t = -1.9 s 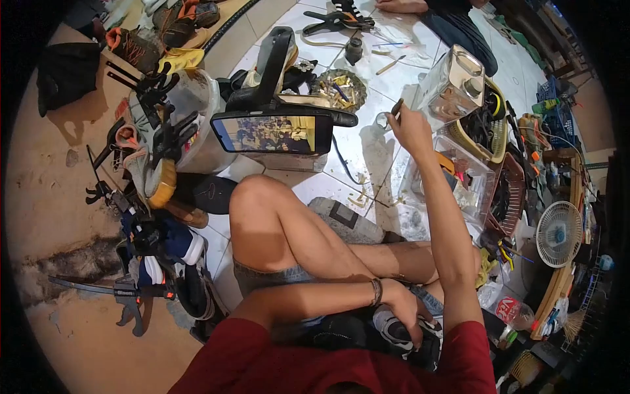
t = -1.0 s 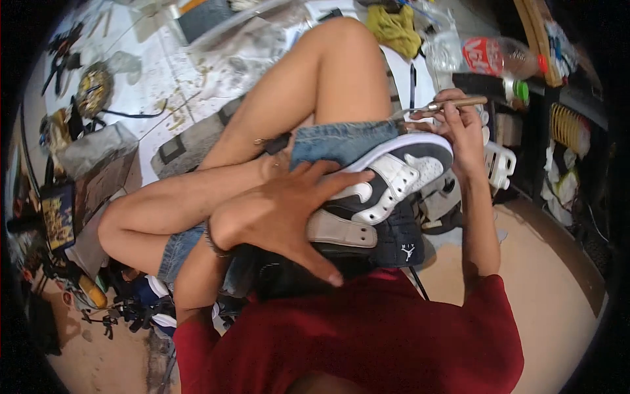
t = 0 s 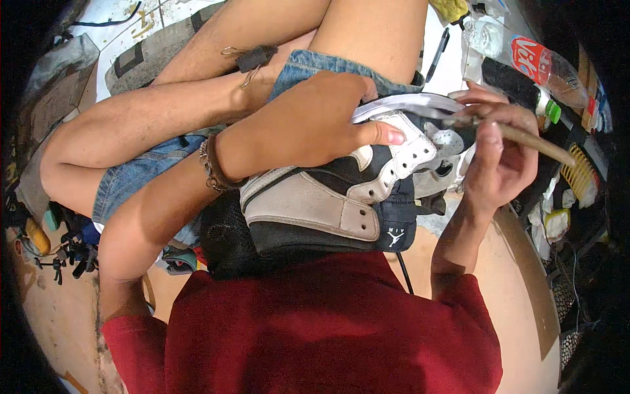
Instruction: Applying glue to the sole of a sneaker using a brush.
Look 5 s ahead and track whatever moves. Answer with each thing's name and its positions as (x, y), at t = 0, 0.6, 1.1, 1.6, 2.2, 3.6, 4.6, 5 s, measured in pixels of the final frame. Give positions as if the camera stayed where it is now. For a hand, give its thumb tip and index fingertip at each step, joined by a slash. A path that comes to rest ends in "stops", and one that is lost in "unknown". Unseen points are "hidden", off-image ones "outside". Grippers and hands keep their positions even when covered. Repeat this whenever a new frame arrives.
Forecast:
black, white and grey high-top sneaker: (337, 187) (337, 184) (339, 182) (338, 180) (340, 177) (345, 185) (346, 179) (347, 180)
wooden-handled glue applicator: (487, 126) (470, 111) (469, 102) (470, 97) (465, 94) (465, 97) (455, 91) (464, 95)
right hand: (479, 117)/(487, 101) (444, 103)/(452, 96) (445, 94)/(453, 91) (453, 86)/(457, 88) (451, 87)/(447, 87) (453, 84)/(448, 90) (434, 83)/(434, 83) (451, 84)/(448, 85)

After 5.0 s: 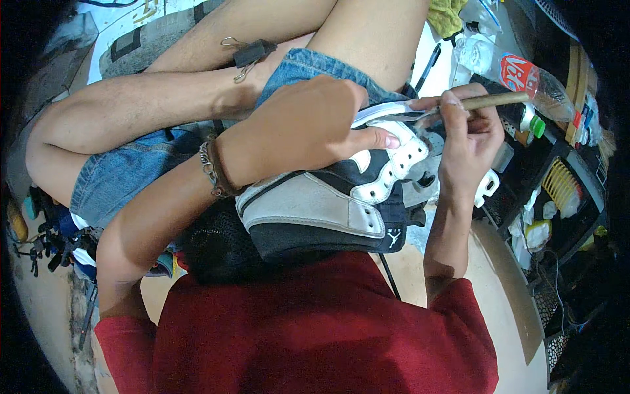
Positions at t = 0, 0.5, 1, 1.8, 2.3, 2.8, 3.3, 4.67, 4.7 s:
black, white and grey high-top sneaker: (335, 183) (335, 181) (337, 181) (335, 183) (337, 181) (338, 177) (349, 150) (258, 138) (258, 138)
wooden-handled glue applicator: (455, 105) (454, 104) (450, 95) (441, 98) (437, 95) (439, 92) (525, 37) hidden hidden
left hand: (383, 144)/(347, 118) (384, 143)/(349, 115) (387, 138)/(354, 100) (387, 153)/(354, 117) (385, 151)/(352, 115) (390, 152)/(353, 122) (384, 99)/(356, 100) (257, 9)/(238, 45) (256, 5)/(240, 42)
right hand: (444, 94)/(440, 96) (442, 91)/(437, 95) (440, 85)/(436, 86) (428, 92)/(426, 91) (422, 92)/(418, 91) (424, 87)/(423, 86) (521, 27)/(513, 17) unknown

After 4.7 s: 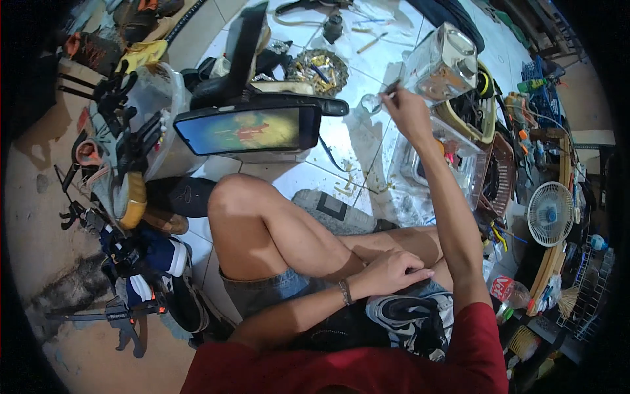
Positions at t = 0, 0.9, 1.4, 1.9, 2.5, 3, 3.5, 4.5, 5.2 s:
black, white and grey high-top sneaker: (408, 318) (417, 323) (405, 336) (393, 340) stops
wooden-handled glue applicator: (387, 95) (507, 289) (476, 308) (466, 322) (463, 322) (463, 321) (464, 321) (462, 318) (461, 316)
left hand: (430, 272)/(408, 274) (420, 319)/(420, 299) (435, 325)/(427, 317) (430, 325)/(424, 315) stops
right hand: (390, 88)/(397, 90) (506, 284)/(502, 279) (480, 306)/(475, 300) (464, 317)/(463, 317) (454, 313)/(456, 314) (459, 313)/(458, 315) (457, 312)/(457, 314) stops

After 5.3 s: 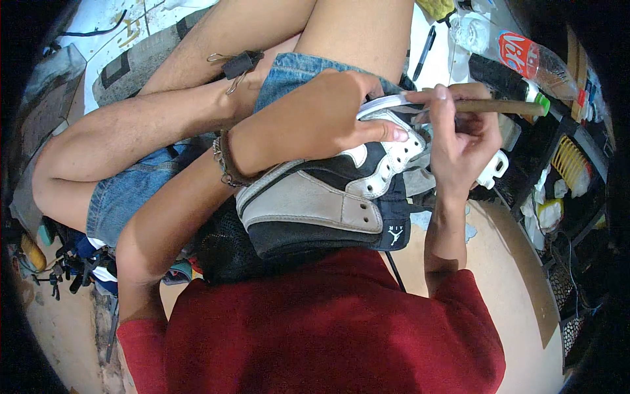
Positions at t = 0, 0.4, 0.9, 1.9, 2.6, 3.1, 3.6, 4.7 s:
black, white and grey high-top sneaker: (335, 180) (356, 178) (366, 159) (353, 149) (339, 142) (338, 148) (330, 173) (324, 180)
wooden-handled glue applicator: (457, 105) (478, 98) hidden hidden hidden hidden (480, 122) (467, 111)
left hand: (389, 137)/(378, 105) (405, 138)/(385, 111) (413, 127)/(385, 108) (408, 120)/(379, 101) (405, 112)/(377, 94) (380, 129)/(374, 101) (394, 152)/(371, 121) (389, 145)/(373, 114)
right hand: (432, 89)/(434, 95) (463, 85)/(462, 89) unknown

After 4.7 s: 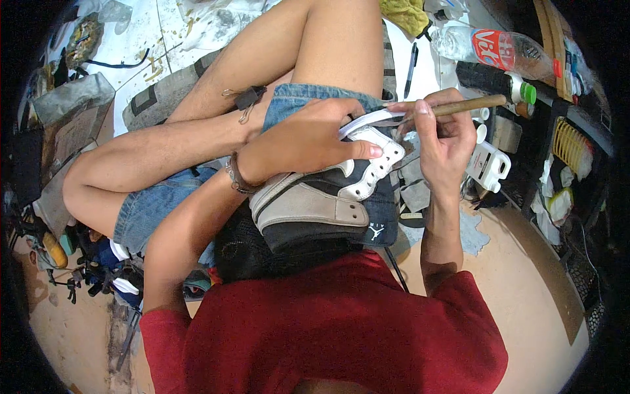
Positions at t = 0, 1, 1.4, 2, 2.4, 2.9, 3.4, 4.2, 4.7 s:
black, white and grey high-top sneaker: (325, 190) (326, 192) (326, 195) (363, 194) (360, 171) (359, 183) (329, 185) stops
wooden-handled glue applicator: (438, 110) (434, 108) (441, 140) (447, 146) (448, 134) (454, 126) (442, 141) (435, 141) (443, 137)
left hand: (376, 153)/(362, 131) (376, 155)/(363, 132) (378, 159)/(359, 136) (390, 160)/(380, 125) (390, 156)/(375, 121) (392, 158)/(380, 126) (379, 164)/(363, 138) (376, 161)/(362, 138) (376, 159)/(369, 137)
right hand: (415, 102)/(414, 106) (410, 101)/(413, 103) (410, 132)/(417, 128) (423, 146)/(425, 136) (423, 129)/(435, 124) (434, 126)/(444, 123) (419, 136)/(430, 137) (409, 138)/(427, 139) (417, 131)/(434, 138)

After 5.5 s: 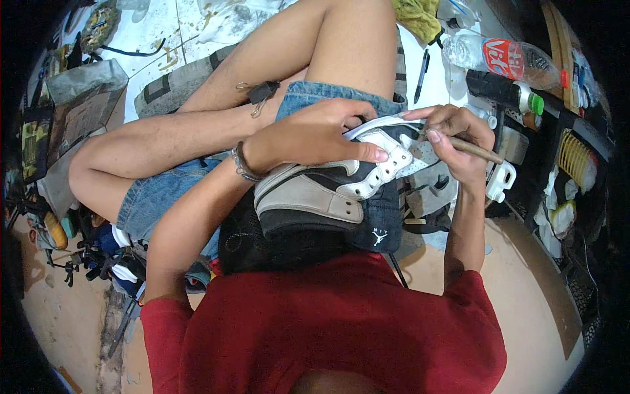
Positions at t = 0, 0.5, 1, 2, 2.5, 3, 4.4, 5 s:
black, white and grey high-top sneaker: (335, 185) (342, 180) (345, 163) (313, 145) stops
wooden-handled glue applicator: (451, 141) (467, 133) (479, 39) hidden hidden hidden outside hidden
left hand: (378, 159)/(375, 138) (379, 156)/(376, 140) (375, 114)/(368, 115) (258, 34)/(256, 64) (253, 37)/(262, 50) (258, 42)/(268, 50) (284, 62)/(294, 60) (298, 73)/(297, 68)
right hand: (426, 133)/(438, 141) (453, 125)/(455, 125) (456, 27)/(452, 14) outside unknown

